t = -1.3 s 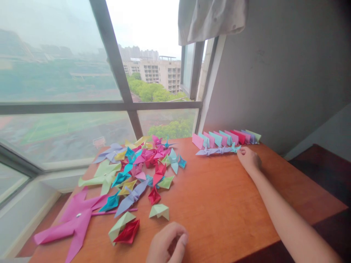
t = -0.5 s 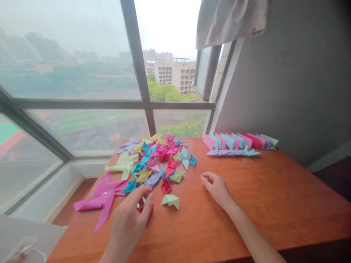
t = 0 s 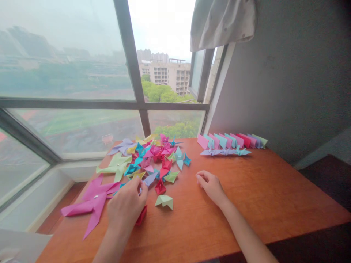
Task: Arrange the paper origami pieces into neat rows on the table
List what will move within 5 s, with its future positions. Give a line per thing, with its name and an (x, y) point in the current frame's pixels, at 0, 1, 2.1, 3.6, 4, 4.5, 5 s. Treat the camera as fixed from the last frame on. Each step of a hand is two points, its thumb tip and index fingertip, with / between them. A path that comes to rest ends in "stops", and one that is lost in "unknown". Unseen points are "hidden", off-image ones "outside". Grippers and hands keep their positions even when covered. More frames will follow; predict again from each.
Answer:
lavender paper crane: (149, 180) (192, 183) (188, 185) (181, 178) stops
left hand: (144, 185)/(141, 192) (190, 192)/(190, 186) (183, 188)/(181, 197) (179, 187)/(179, 191) (179, 188)/(179, 191) (178, 188)/(179, 191) (180, 188)/(180, 188)
right hand: (197, 176)/(196, 179) (193, 182)/(193, 187) (202, 180)/(202, 186) (193, 185)/(192, 187) (191, 185)/(190, 190) (187, 187)/(188, 187) (186, 188)/(188, 193)

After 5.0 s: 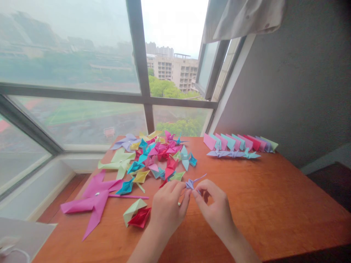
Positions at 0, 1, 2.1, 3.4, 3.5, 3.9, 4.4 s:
lavender paper crane: (190, 184) (191, 183) (258, 159) (262, 156) stops
left hand: (188, 191)/(188, 191) (186, 189)/(186, 194) (193, 195)/(190, 203) stops
right hand: (195, 192)/(197, 197) (198, 192)/(199, 193) (267, 166)/(267, 168) (268, 158)/(269, 160) (267, 158)/(268, 159) (266, 158)/(268, 160) (261, 156)/(266, 158)

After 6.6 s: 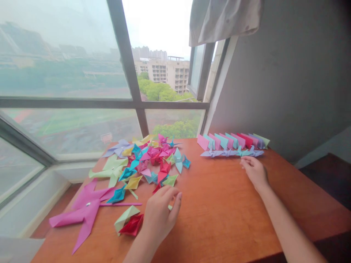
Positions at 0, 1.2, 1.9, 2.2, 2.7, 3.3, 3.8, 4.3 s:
magenta paper crane: (154, 152) (154, 152) (152, 154) (169, 160) (199, 182) (196, 196) (196, 195) (186, 182)
left hand: (179, 195)/(179, 200) (139, 162)/(139, 158) (147, 160)/(150, 158) (165, 173)/(170, 171) (188, 194)/(192, 193) (191, 201)/(192, 207) (190, 201)/(190, 210) (183, 189)/(182, 197)
right hand: (237, 163)/(235, 161) (203, 180)/(200, 180) (203, 180)/(199, 180) (202, 178)/(200, 178) (205, 180)/(204, 176) (202, 191)/(201, 187) (208, 183)/(207, 181) (198, 194)/(197, 189)

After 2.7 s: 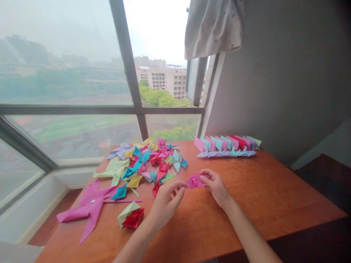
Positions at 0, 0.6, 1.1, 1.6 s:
magenta paper crane: (196, 181) (193, 194) (194, 192) (184, 181)
left hand: (185, 188)/(189, 188) (187, 194)/(189, 200) (187, 194)/(186, 203) (181, 184)/(180, 192)
right hand: (201, 177)/(200, 174) (197, 186)/(197, 183) (203, 179)/(203, 178) (194, 189)/(193, 186)

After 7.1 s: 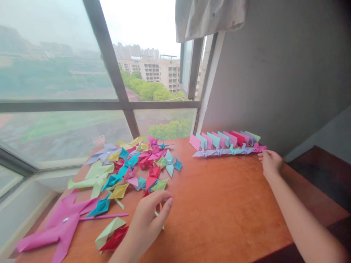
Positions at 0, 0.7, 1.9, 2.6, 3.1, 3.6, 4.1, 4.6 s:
light pink paper crane: (131, 177) (131, 177) (156, 184) (188, 188) (190, 198) (191, 199) (192, 199) (181, 189)
left hand: (172, 201)/(173, 206) (96, 219)/(95, 206) (145, 181)/(148, 174) (181, 199)/(182, 190) (184, 202)/(182, 211) (184, 202)/(180, 212) (184, 204)/(183, 212) (177, 195)/(174, 204)
right hand: (261, 151)/(257, 151) (200, 182)/(197, 181) (198, 186)/(194, 185) (195, 191)/(193, 192) (198, 194)/(198, 198) (201, 194)/(201, 196) (203, 192)/(203, 196) (196, 196)/(196, 197)

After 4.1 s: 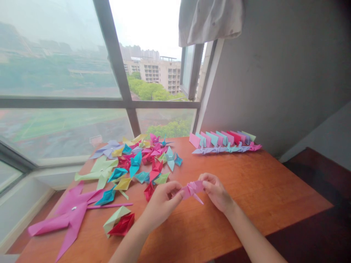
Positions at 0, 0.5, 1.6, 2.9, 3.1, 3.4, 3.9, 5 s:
light pink paper crane: (192, 188) (182, 179) (213, 156) stops
green and red paper boats: (119, 223) (119, 223) (119, 223) (119, 223) (119, 223) (119, 223) (119, 223) (141, 202)
left hand: (185, 192)/(184, 200) (179, 185)/(176, 192) (180, 185)/(178, 197) (180, 186)/(178, 199) (180, 186)/(178, 199) (179, 186)/(178, 199) (174, 189)/(174, 193) (139, 196)/(141, 185)
right hand: (202, 183)/(202, 186) (195, 186)/(195, 188) (218, 158)/(220, 161) (216, 157)/(217, 160) (216, 157)/(217, 159) (216, 158)/(217, 159) (199, 169)/(199, 172) (190, 177)/(189, 182)

